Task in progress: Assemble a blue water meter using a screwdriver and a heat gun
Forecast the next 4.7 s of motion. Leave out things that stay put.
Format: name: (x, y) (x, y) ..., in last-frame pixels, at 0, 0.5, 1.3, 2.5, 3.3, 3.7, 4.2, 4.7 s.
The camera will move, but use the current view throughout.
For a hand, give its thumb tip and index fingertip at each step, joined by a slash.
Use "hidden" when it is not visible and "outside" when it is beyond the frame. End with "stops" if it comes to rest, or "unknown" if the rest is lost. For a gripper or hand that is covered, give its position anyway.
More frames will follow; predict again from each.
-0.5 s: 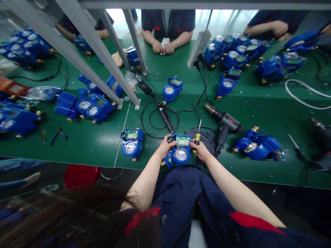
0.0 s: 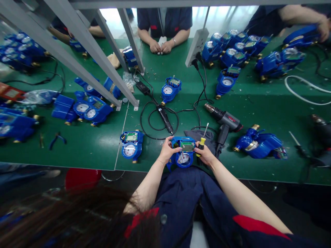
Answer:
yellow and black screwdriver: (202, 141) (203, 141) (193, 135) (199, 142) (200, 142) (203, 143) (201, 144) (195, 142)
left hand: (182, 149)/(174, 138) (181, 148)/(173, 139) (185, 150)/(174, 140) (175, 148)/(175, 136) (179, 150)/(173, 137) (179, 150)/(172, 137) (180, 152)/(171, 137) (176, 156)/(171, 141)
right hand: (193, 148)/(197, 148) (190, 148)/(195, 146) (186, 146)/(193, 142) (190, 153)/(191, 140) (190, 151)/(195, 147) (193, 145)/(194, 147) (193, 146)/(192, 148) (186, 146)/(188, 148)

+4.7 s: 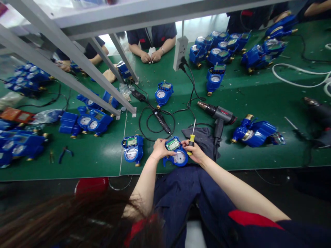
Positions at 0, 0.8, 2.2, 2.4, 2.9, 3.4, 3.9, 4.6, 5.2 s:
blue water meter: (177, 152) (172, 153) hidden (177, 162) (182, 162) (188, 165) (187, 163) (191, 167) (189, 161)
yellow and black screwdriver: (192, 138) (182, 142) (179, 171) (179, 172) (182, 174) (189, 177) (188, 176) (197, 178) (199, 172)
left hand: (177, 154)/(171, 141) (169, 147)/(166, 140) unknown
right hand: (184, 144)/(186, 146) (177, 146)/(178, 149) (181, 176)/(179, 177) (182, 175)/(177, 174) (183, 177)/(176, 176) (191, 178)/(183, 177) (189, 181)/(186, 175) (203, 177)/(190, 178) (204, 180)/(200, 172)

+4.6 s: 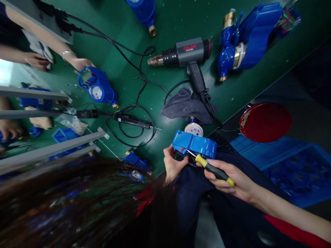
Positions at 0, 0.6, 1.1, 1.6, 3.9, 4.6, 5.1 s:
blue water meter: (194, 143) (188, 140) (191, 143) (191, 143) (187, 138) (189, 141) (190, 141)
yellow and black screwdriver: (204, 163) (202, 155) (202, 128) (191, 115) (199, 157) (195, 160) (195, 160)
left hand: (187, 155)/(174, 147) (181, 150)/(171, 148) (182, 150)/(173, 140) (180, 148)/(176, 133) (180, 150)/(169, 148) (183, 154)/(171, 152) (182, 152)/(173, 151)
right hand: (209, 160)/(198, 166) (212, 162)/(204, 154) (213, 125)/(204, 126) (196, 107)/(190, 112) (209, 164)/(208, 162) (198, 161)/(200, 171) (199, 164)/(197, 168)

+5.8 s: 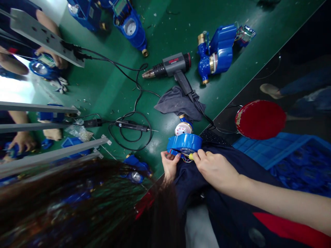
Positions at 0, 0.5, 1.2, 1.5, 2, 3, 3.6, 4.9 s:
blue water meter: (184, 142) (186, 140) (189, 137) (188, 135) (188, 134) (184, 134) (178, 137) (177, 132)
yellow and black screwdriver: (191, 156) (194, 155) (197, 153) (197, 152) (195, 149) (188, 148) (174, 112) (174, 112)
gray heat gun: (173, 65) (173, 65) (173, 65) (173, 65) (173, 65) (173, 65) (174, 66) (231, 89)
left hand: (179, 154)/(169, 154) (182, 153)/(170, 153) (184, 149)/(174, 150) (185, 147)/(176, 150) (185, 147)/(176, 148) (181, 145)/(171, 138) (173, 142)/(164, 134) (174, 138)/(165, 130)
right hand: (201, 160)/(198, 159) (193, 161)/(189, 155) (200, 159)/(198, 160) (200, 160)/(196, 153) (198, 157)/(193, 153) (199, 152)/(199, 153) (180, 81)/(183, 79) (271, 109)/(255, 113)

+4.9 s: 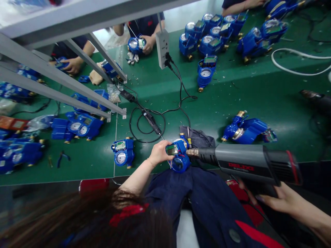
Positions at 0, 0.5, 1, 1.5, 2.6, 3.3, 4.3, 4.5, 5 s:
gray heat gun: (243, 162) (235, 154) (232, 150) (233, 150) (234, 147) (212, 120) stops
right hand: (258, 196)/(244, 190) (249, 187)/(234, 178) (250, 184)/(235, 174) (253, 184)/(237, 173) (256, 180)/(237, 166) (206, 131)/(207, 131) (186, 153)/(186, 157) (187, 152)/(185, 157) (183, 155)/(187, 159)

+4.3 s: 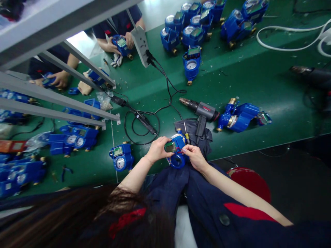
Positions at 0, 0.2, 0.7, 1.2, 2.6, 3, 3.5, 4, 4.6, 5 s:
blue water meter: (176, 149) (177, 149) (175, 151) (175, 150) (179, 147) (183, 147) (184, 148) (182, 145) (185, 146) (179, 148)
left hand: (174, 153)/(172, 142) (173, 153)/(172, 142) (172, 153)/(171, 143) (171, 153)/(171, 142) (176, 149)/(177, 137) (184, 151)/(187, 138) (190, 151)/(188, 137) (187, 154)/(173, 138) (182, 148)/(178, 142) (175, 149)/(174, 146)
right hand: (182, 149)/(183, 152) (182, 148)/(182, 152) (180, 151)/(184, 155) (179, 151)/(183, 155) (184, 146)/(185, 151) (194, 153)/(195, 156) (194, 149)/(197, 153) (192, 154)/(194, 156) (193, 147)/(187, 130) (185, 146)/(180, 130)

